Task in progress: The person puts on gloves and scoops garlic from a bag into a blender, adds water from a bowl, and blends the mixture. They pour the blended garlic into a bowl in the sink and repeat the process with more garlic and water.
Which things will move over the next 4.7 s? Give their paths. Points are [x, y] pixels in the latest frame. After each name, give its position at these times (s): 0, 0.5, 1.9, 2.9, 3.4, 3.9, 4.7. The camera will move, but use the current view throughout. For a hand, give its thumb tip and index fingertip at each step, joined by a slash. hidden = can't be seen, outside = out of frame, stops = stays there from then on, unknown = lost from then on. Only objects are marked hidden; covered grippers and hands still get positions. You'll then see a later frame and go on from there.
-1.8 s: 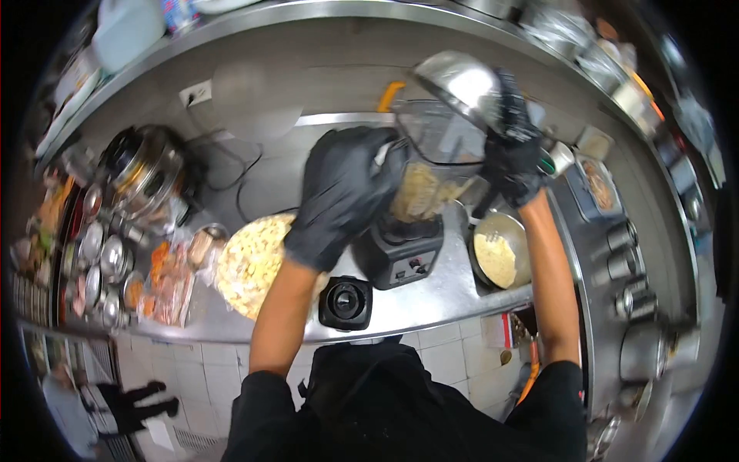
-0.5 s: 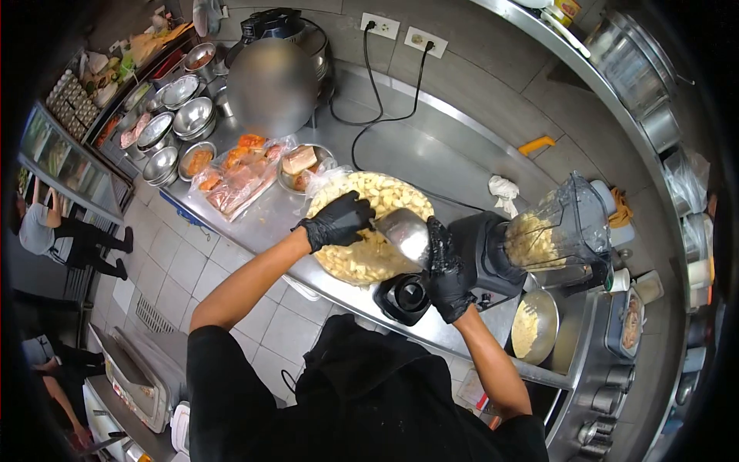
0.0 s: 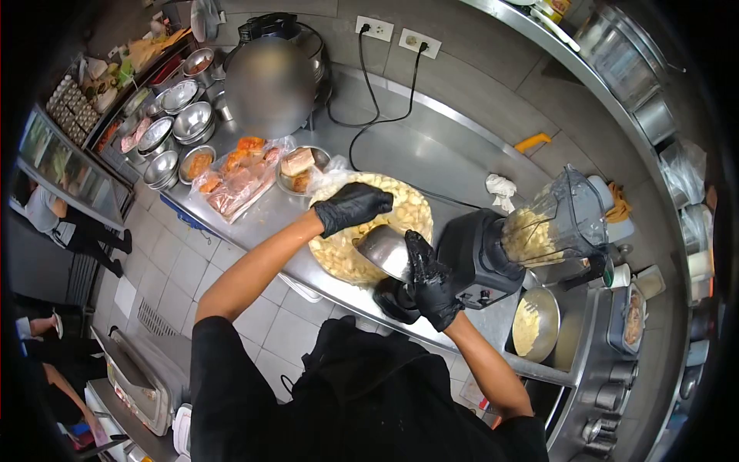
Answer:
small steel bowl: [386, 251] [376, 180] [373, 209] [397, 205] [391, 214] [387, 226] [634, 199]
left hand: [384, 205]/[383, 200] [377, 145]/[379, 137] [360, 232]/[337, 208] [370, 198]/[361, 184] [376, 195]/[362, 181] [404, 226]/[387, 194] [654, 222]/[650, 168]
right hand: [409, 270]/[409, 235] [404, 195]/[390, 165] [367, 224]/[361, 227] [416, 215]/[407, 212] [410, 217]/[398, 216] [409, 231]/[396, 228] [647, 211]/[631, 199]

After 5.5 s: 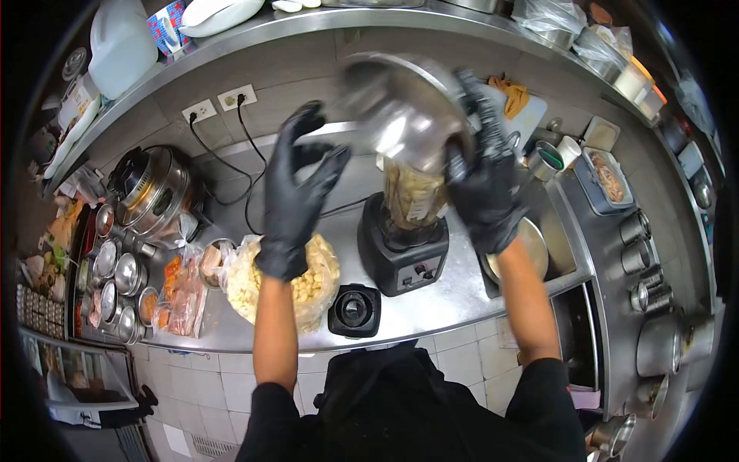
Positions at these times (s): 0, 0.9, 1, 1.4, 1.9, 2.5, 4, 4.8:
small steel bowl: [406, 110] hidden hidden hidden hidden [276, 274] stops
deep steel pot: hidden [484, 195] [471, 207] [500, 179] [541, 148] [586, 135] [540, 103] [537, 106]
left hand: [341, 148]/[324, 119] [274, 311]/[258, 315] [311, 331]/[296, 335] [395, 313]/[386, 312] [477, 253]/[474, 246] [531, 191]/[516, 178] [524, 157]/[520, 144] [522, 165]/[523, 147]
right hand: [450, 141]/[452, 93] [457, 232]/[456, 238] [449, 244]/[451, 248] [465, 221]/[467, 223] [494, 209]/[496, 208] [587, 173]/[582, 167] [584, 57]/[577, 64] [578, 52]/[565, 53]

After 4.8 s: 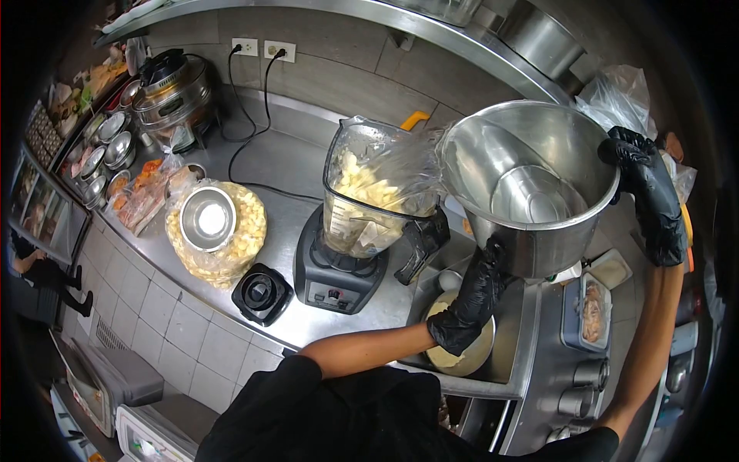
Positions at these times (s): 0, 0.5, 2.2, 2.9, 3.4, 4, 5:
deep steel pot: [529, 185] [515, 178] [459, 256] [428, 267] [429, 278] [426, 285] [426, 285]
black blender lid: [262, 293] [262, 293] [256, 305] [304, 144] [391, 150] [393, 156] [396, 159]
left hand: [480, 247]/[496, 229] [467, 248]/[484, 230] [270, 306]/[253, 278] [219, 62]/[191, 22] [370, 170]/[432, 114] [387, 204]/[462, 140] [387, 195]/[457, 131]
right hand: [618, 143]/[603, 141] [611, 148]/[596, 141] [467, 276]/[465, 276] [428, 275]/[430, 278] [430, 292]/[426, 288] [351, 308]/[363, 304] [345, 307]/[356, 305]

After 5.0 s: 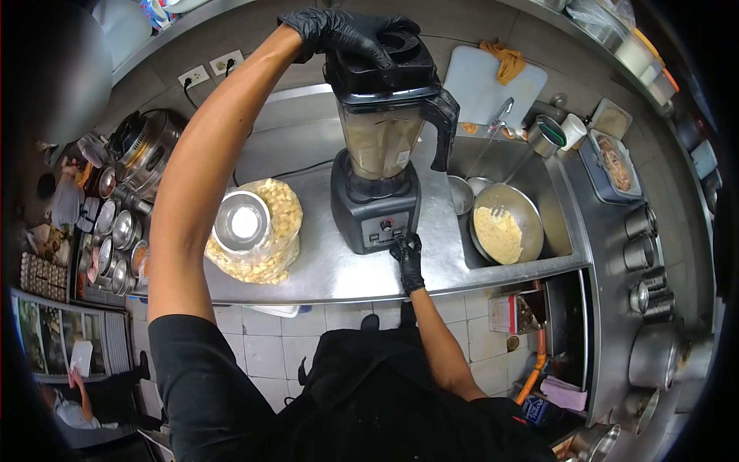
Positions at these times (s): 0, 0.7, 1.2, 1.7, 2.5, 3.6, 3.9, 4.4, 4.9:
black blender lid: [385, 64] [382, 63] [381, 61] [383, 78] [383, 68] [400, 62] [383, 67] [365, 79] [361, 48]
left hand: [394, 80]/[418, 27] [395, 79]/[416, 31] [396, 80]/[414, 33] [376, 73]/[389, 19] [362, 68]/[361, 13] [380, 78]/[412, 26] [381, 27]/[383, 22] [337, 30]/[355, 32] [323, 9]/[343, 9]
right hand: [399, 236]/[408, 231] [400, 236]/[408, 232] [399, 236]/[408, 228] [393, 245]/[386, 241] [395, 238]/[390, 234] [438, 141]/[474, 105] [407, 113]/[448, 84] [414, 102]/[450, 76] [418, 60]/[451, 42]

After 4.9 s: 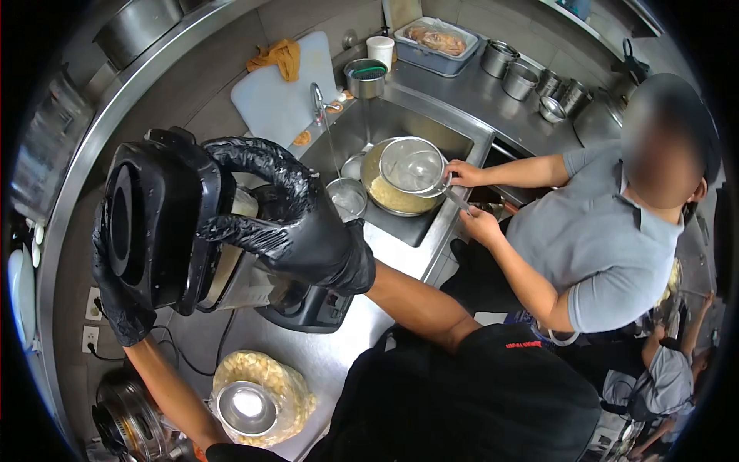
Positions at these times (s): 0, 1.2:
black blender lid: [159, 222] [104, 268]
left hand: [97, 234]/[110, 204] [80, 319]/[80, 293]
right hand: [211, 234]/[215, 160] [273, 273]/[242, 287]

